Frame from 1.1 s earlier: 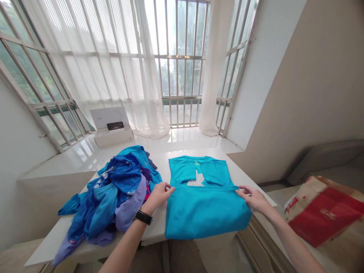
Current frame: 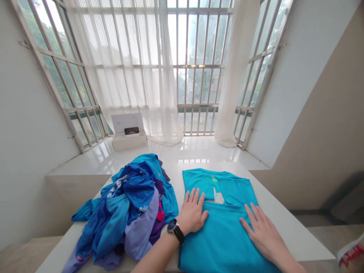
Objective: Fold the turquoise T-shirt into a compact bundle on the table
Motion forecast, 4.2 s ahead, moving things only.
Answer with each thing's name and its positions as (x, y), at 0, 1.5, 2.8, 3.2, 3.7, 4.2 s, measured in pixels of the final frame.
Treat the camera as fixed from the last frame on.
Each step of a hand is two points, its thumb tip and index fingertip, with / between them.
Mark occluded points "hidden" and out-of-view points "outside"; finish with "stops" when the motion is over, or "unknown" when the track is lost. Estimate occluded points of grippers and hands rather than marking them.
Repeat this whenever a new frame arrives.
turquoise T-shirt: (225, 220) (215, 210) (233, 230) (220, 218) (219, 216) (220, 210)
left hand: (209, 211)/(205, 193) (204, 214)/(198, 194) (187, 214)/(186, 219) (187, 188)/(183, 192) (185, 185)/(184, 181) (193, 197)/(190, 194)
right hand: (241, 220)/(245, 206) (237, 220)/(242, 203) (298, 238)/(286, 233) (246, 198)/(247, 204) (248, 198)/(250, 197) (218, 206)/(225, 197)

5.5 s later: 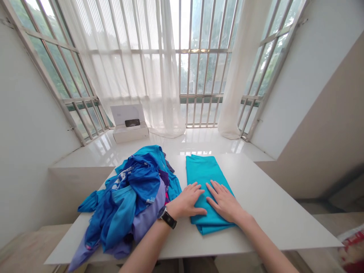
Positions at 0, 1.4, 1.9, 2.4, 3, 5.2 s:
turquoise T-shirt: (207, 190) (210, 191) (210, 186) (213, 190) (211, 189) (242, 205)
left hand: (209, 216)/(207, 194) (208, 237)/(205, 232) (209, 214)/(209, 216) (203, 213)/(198, 211) (213, 222)/(214, 201) (233, 223)/(223, 206)
right hand: (206, 198)/(205, 184) (210, 194)/(215, 204) (216, 207)/(213, 206) (213, 218)/(207, 214) (213, 222)/(208, 220) (262, 222)/(257, 207)

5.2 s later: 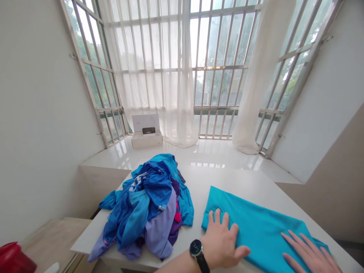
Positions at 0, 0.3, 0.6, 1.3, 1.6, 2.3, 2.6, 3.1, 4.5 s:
turquoise T-shirt: (259, 230) (252, 225) (227, 210) (222, 203) (222, 205) (222, 203) stops
left hand: (248, 248)/(236, 227) (236, 209)/(230, 204) (227, 215)/(222, 199) (241, 243)/(239, 216) (243, 249)/(240, 222) (243, 253)/(239, 228) (234, 224)/(235, 228) (234, 217)/(230, 225) (232, 237)/(243, 232)
right hand: (285, 256)/(279, 236) (258, 259)/(255, 234) (226, 238)/(230, 229) (246, 248)/(246, 227) (251, 252)/(248, 231) (259, 235)/(252, 230) (258, 229)/(254, 221) (246, 248)/(240, 246) (250, 244)/(242, 242)

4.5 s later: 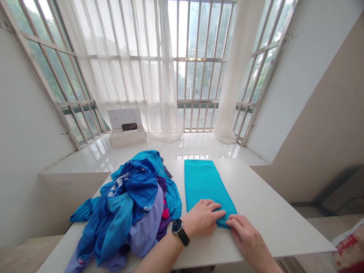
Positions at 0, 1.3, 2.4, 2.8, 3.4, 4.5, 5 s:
turquoise T-shirt: (206, 191) (210, 211) (211, 201) (212, 202) (211, 201) (218, 204) (220, 218)
left hand: (218, 222)/(227, 215) (213, 271)/(214, 239) (194, 205)/(188, 213) (191, 204)/(193, 201) (204, 216)/(206, 220) (236, 252)/(233, 232) (211, 252)/(212, 239)
right hand: (233, 225)/(226, 225) (232, 260)/(226, 244) (223, 207)/(233, 217) (232, 213)/(232, 208) (223, 213)/(222, 212) (230, 220)/(224, 205) unknown

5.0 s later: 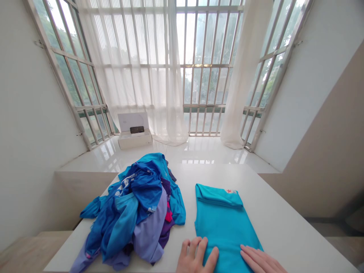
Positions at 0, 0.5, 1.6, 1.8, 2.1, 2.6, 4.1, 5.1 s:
turquoise T-shirt: (225, 225) (226, 231) (227, 234) (228, 230) (226, 223) (226, 223) (221, 221) (222, 221)
left hand: (214, 261)/(216, 248) (211, 269)/(215, 256) (221, 272)/(220, 258) (218, 265)/(220, 250) (218, 255)/(216, 226) (213, 244)/(214, 241) (200, 224)/(202, 221) (202, 226)/(204, 219)

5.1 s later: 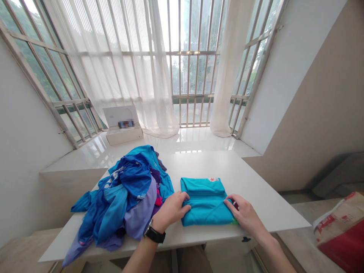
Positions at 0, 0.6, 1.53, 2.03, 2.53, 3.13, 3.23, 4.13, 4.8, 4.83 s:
turquoise T-shirt: (206, 201) (207, 200) (205, 197) (207, 188) (200, 183) stops
left hand: (189, 207)/(190, 201) (186, 198)/(189, 197) (207, 218)/(201, 197) (188, 183)/(192, 178) (187, 177)/(185, 179) (188, 182)/(185, 182) (187, 181)/(185, 182) (186, 183)/(182, 172) (186, 183)/(187, 173) (186, 183)/(187, 173)

